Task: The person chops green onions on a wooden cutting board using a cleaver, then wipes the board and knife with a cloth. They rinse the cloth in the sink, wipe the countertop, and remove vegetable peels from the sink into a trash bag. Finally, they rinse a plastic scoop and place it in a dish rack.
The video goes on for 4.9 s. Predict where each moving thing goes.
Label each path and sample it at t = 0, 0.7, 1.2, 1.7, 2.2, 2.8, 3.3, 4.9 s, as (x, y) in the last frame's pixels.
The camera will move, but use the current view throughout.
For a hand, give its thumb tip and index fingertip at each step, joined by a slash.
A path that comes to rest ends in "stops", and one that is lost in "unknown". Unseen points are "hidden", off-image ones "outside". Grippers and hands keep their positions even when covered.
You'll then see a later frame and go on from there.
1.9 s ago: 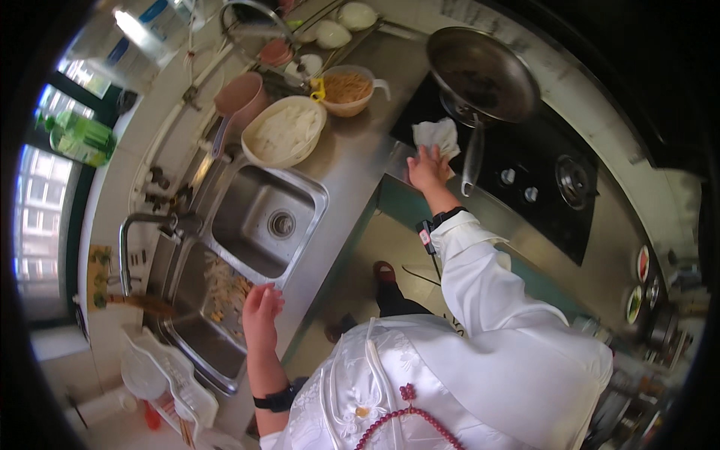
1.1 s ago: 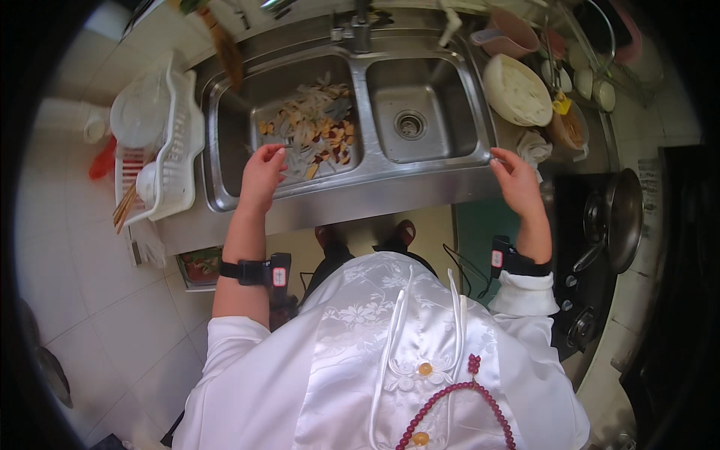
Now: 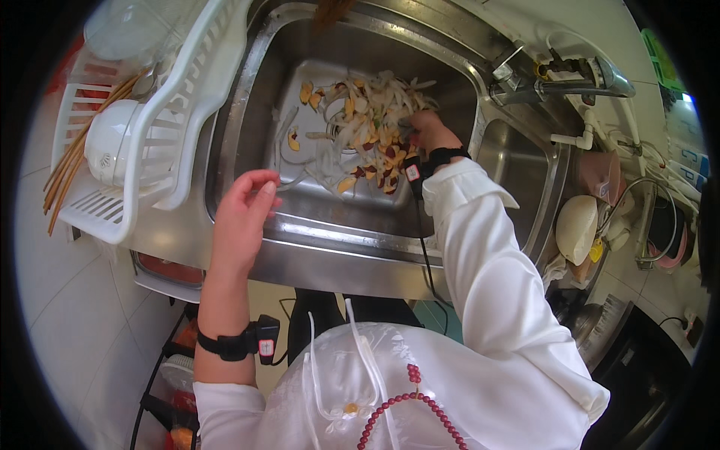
gray scouring cloth: (405, 126) (472, 148) (468, 147) (465, 146) stops
bunch of long white peels: (358, 118) (358, 118) (358, 118) (358, 114) (351, 160) (350, 185) (350, 168) (170, 228)
left hand: (271, 184)/(276, 177) (308, 162)/(311, 159) (301, 125)/(288, 128) (353, 108)/(356, 86) (340, 159)/(324, 140) (355, 142)/(345, 170) (355, 111)/(370, 133) (169, 237)/(176, 228)
right hand: (402, 123)/(404, 122) (501, 166)/(505, 155) (388, 97)/(400, 99) (371, 106)/(370, 93) (366, 149)/(381, 134) (358, 146)/(369, 160) (358, 115)/(336, 138) (189, 254)/(183, 219)

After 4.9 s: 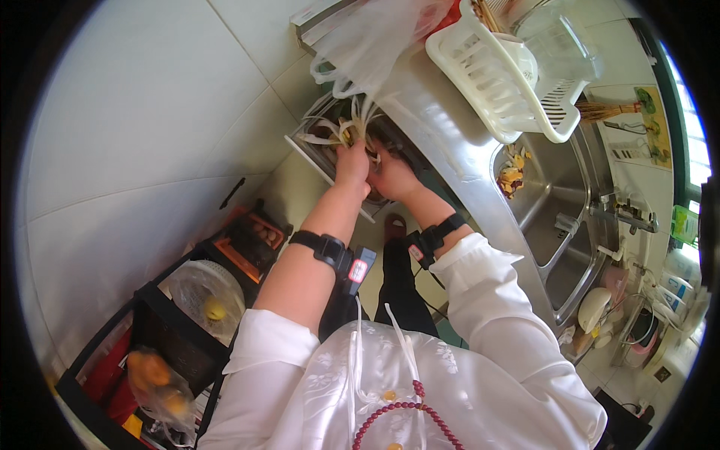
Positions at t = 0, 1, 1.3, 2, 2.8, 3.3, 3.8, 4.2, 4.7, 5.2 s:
bunch of long white peels: (354, 133) (363, 155) stops
bunch of red and yellow peels: (512, 175) (512, 175) (512, 175) (512, 175) (512, 175) (488, 202) (490, 202) (490, 202) (481, 213) (490, 209)
left hand: (358, 139)/(354, 138) (348, 128)/(345, 129) (304, 125)/(302, 119) (331, 155)/(328, 147) (494, 153)/(490, 141) (478, 184)/(475, 179) (461, 184)/(452, 182) (468, 180)/(463, 168) (463, 190)/(453, 189) (498, 176)/(484, 200)
right hand: (364, 169)/(378, 137) (417, 161)/(418, 145) (395, 159)/(396, 155) (473, 265)/(475, 252) (520, 159)/(516, 161) (482, 186)/(480, 177) (481, 174)/(478, 168) (500, 184)/(502, 179) (483, 206)/(486, 207) (480, 187)/(470, 194)

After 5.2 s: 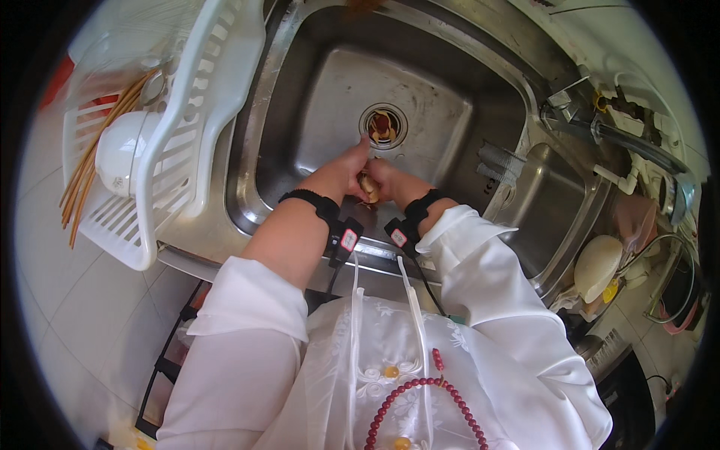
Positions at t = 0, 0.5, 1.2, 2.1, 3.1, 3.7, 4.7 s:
bunch of red and yellow peels: (368, 186) (387, 146) (167, 251) (196, 249) stops
left hand: (368, 134)/(374, 165) (409, 163)/(387, 139) (157, 264)/(172, 234) (176, 240)/(171, 233) (172, 253)/(159, 247) (191, 254)/(182, 254) (234, 228)/(225, 228)
right hand: (355, 157)/(347, 172) (397, 145)/(374, 145) (173, 254)/(173, 228) (383, 196)/(379, 193) (383, 156)/(381, 154) (332, 176)/(328, 176) (387, 139)/(379, 134)

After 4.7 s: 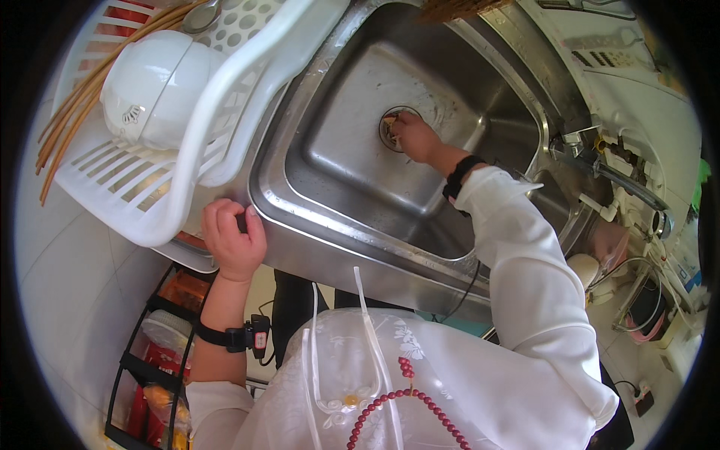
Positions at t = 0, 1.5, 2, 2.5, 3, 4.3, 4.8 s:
single pale peel strip: hidden (401, 133) (401, 133) (398, 125) (346, 181) hidden hidden
left hand: (248, 208)/(239, 207) (248, 207)/(243, 206) (248, 206)/(243, 206) (248, 207)/(243, 205) (249, 216)/(242, 219) (173, 227)/(171, 225) (174, 229)/(172, 225)
right hand: (400, 141)/(392, 135) (413, 139)/(412, 134) (417, 151)/(418, 151) (398, 140)/(407, 139) (353, 200)/(358, 195) (405, 157)/(397, 144) (407, 142)/(413, 141)

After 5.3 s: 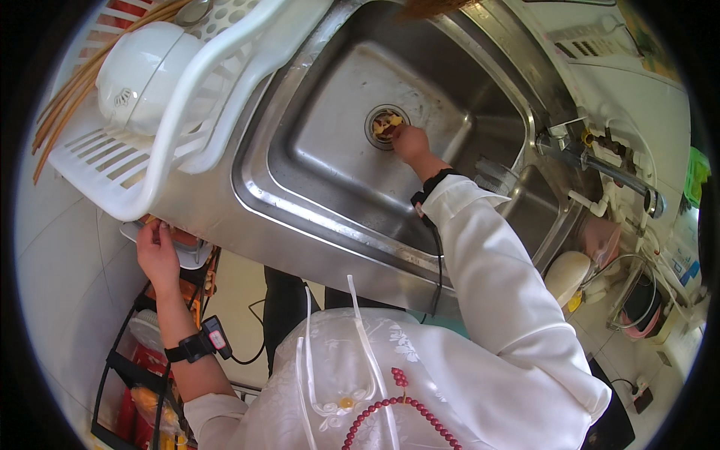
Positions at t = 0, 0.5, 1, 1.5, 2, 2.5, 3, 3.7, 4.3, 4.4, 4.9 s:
round metal drain strainer: (387, 126) (388, 124) (393, 120) (364, 145) (154, 224) (165, 196) (174, 177) (175, 178) (171, 209) (234, 210) (393, 124)
left hand: (161, 223)/(159, 221) (164, 232)/(161, 229) (163, 237)/(161, 233) (141, 256)/(139, 252) (144, 285)/(143, 281) (156, 294)/(154, 291) (154, 292)/(153, 289) (153, 292)/(151, 289) (144, 277)/(143, 273) (141, 269)/(140, 264) (193, 248)/(192, 242)
right hand: (395, 137)/(395, 136) (387, 148)/(387, 148) (399, 138)/(398, 136) (398, 167)/(391, 159) (186, 226)/(184, 220) (187, 186)/(188, 182) (197, 167)/(195, 163) (195, 168)/(192, 169) (193, 190)/(190, 193) (278, 189)/(266, 192) (399, 130)/(402, 125)

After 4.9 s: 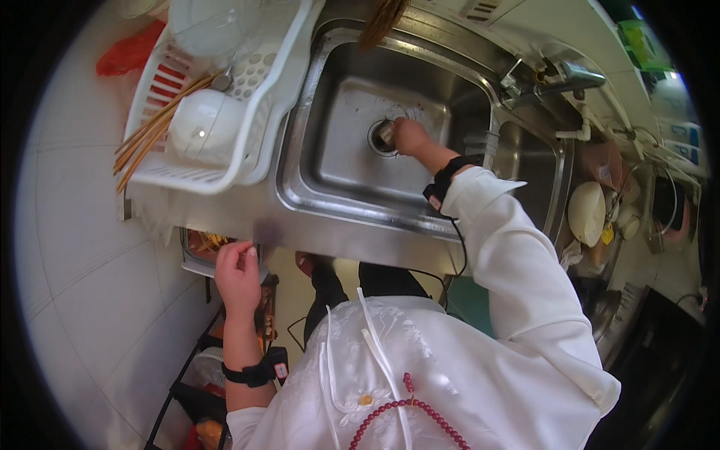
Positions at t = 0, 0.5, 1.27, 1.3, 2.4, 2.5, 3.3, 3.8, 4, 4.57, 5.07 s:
pink plastic scoop: (601, 163) (601, 163) (601, 163) (601, 163) (601, 163) (601, 163) (606, 164) (613, 160) (597, 163) (468, 117) (444, 126)
left hand: (250, 250)/(249, 246) (316, 189)/(314, 182) (428, 93)/(441, 105) (431, 94)/(445, 104) (457, 79)/(466, 88) (453, 82)/(463, 90) (439, 79)/(443, 81) (395, 85)/(393, 88) (355, 94)/(351, 95) (327, 117)/(332, 118) (323, 119)/(328, 120)
right hand: (393, 137)/(395, 133) (419, 153)/(418, 153) (482, 70)/(487, 62) (482, 72)/(481, 67) (443, 84)/(444, 83) (442, 98)/(447, 92) (598, 153)/(590, 152) (610, 173)/(605, 173) (603, 204)/(597, 204) (501, 122)/(496, 124) (456, 130)/(456, 133)

